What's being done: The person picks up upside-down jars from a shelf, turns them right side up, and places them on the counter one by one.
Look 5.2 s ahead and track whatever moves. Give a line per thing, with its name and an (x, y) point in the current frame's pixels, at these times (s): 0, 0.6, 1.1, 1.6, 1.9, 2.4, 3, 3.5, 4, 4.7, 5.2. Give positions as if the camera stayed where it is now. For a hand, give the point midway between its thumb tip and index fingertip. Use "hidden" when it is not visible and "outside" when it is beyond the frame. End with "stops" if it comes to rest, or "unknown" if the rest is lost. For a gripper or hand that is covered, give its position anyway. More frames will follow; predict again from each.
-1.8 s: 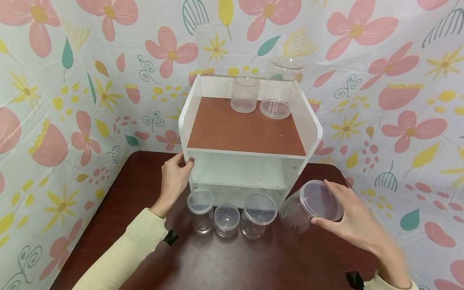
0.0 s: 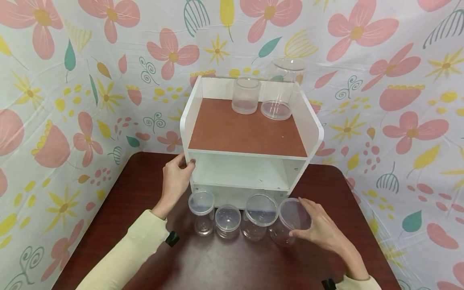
tall clear plastic jar: (282, 89) (282, 89) (282, 89) (282, 89) (282, 89) (282, 89) (282, 89) (282, 89) (284, 88) (305, 82) (316, 93)
right hand: (301, 216) (305, 210) (334, 172) (352, 125) (349, 95) (328, 68) (307, 66) (297, 71) (300, 67) (332, 63) (353, 80)

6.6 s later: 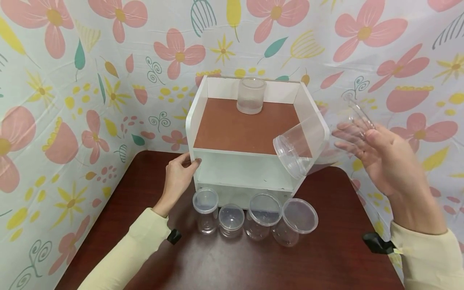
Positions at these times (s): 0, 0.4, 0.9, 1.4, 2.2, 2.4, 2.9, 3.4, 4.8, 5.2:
tall clear plastic jar: (323, 139) (318, 153) (311, 167) (303, 180) (287, 193) (284, 194) (273, 196) (265, 197) (251, 195) (245, 198)
left hand: (205, 156) (205, 156) (205, 156) (206, 157) (215, 179) (225, 188) (242, 204) (246, 208) (230, 198) (226, 195)
right hand: (365, 135) (358, 140) (350, 152) (340, 164) (323, 179) (318, 182) (308, 184) (300, 185) (313, 177) (315, 170)

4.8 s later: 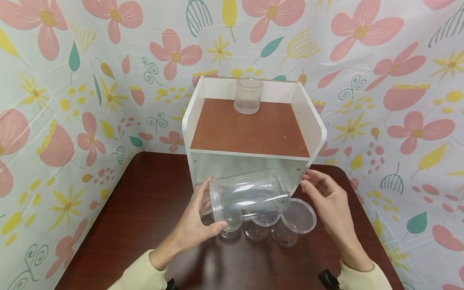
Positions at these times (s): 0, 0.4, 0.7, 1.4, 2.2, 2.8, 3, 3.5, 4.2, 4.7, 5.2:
tall clear plastic jar: (249, 196) (242, 198) (235, 199) (217, 206) (213, 231) (211, 242) stops
left hand: (227, 199) (223, 195) (221, 194) (214, 195) (221, 222) (220, 237) (221, 239) (222, 240) (222, 243) (220, 235) (221, 190)
right hand: (311, 177) (312, 169) (307, 167) stops

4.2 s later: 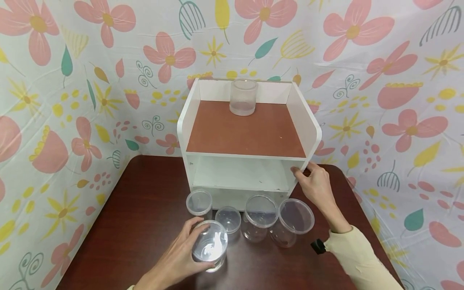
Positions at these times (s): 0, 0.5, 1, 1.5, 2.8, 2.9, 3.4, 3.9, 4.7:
left hand: (219, 245) (217, 237) (217, 192) (225, 134) (246, 86) (249, 87) stops

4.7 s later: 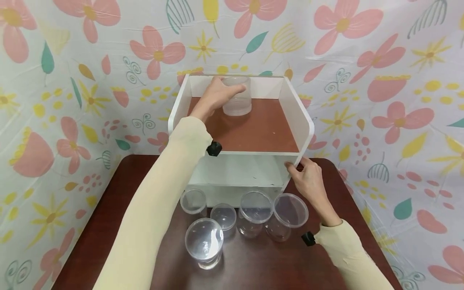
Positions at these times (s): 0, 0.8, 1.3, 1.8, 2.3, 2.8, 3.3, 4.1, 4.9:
short frosted plastic jar: (236, 96) (231, 107) (221, 120) (218, 134) (220, 151) (223, 172) (235, 189) (239, 187) (250, 189)
left hand: (242, 81) (232, 92) (223, 106) (213, 120) (215, 139) (221, 159) (236, 175) (238, 175) (242, 179)
right hand: (295, 164) (295, 163) (295, 163) (295, 162) (294, 161) (294, 161) (297, 164) (287, 182) (262, 196)

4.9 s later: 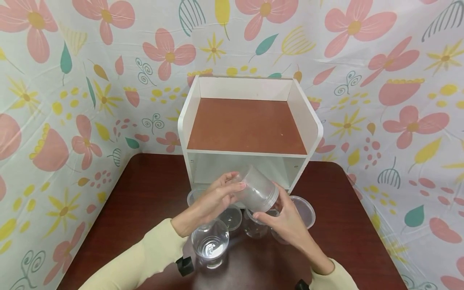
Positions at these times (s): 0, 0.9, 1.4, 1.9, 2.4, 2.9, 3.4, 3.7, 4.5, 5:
short frosted plastic jar: (257, 190) (268, 190) (280, 187) (287, 188) (286, 203) (283, 225) (280, 236) (278, 242) (274, 247) (273, 247)
left hand: (249, 180) (226, 170) (198, 169) (198, 157) stops
right hand: (268, 198) (284, 193) (297, 188) (306, 188) (302, 200) (292, 223) (287, 234) (285, 241) (280, 246) (279, 246)

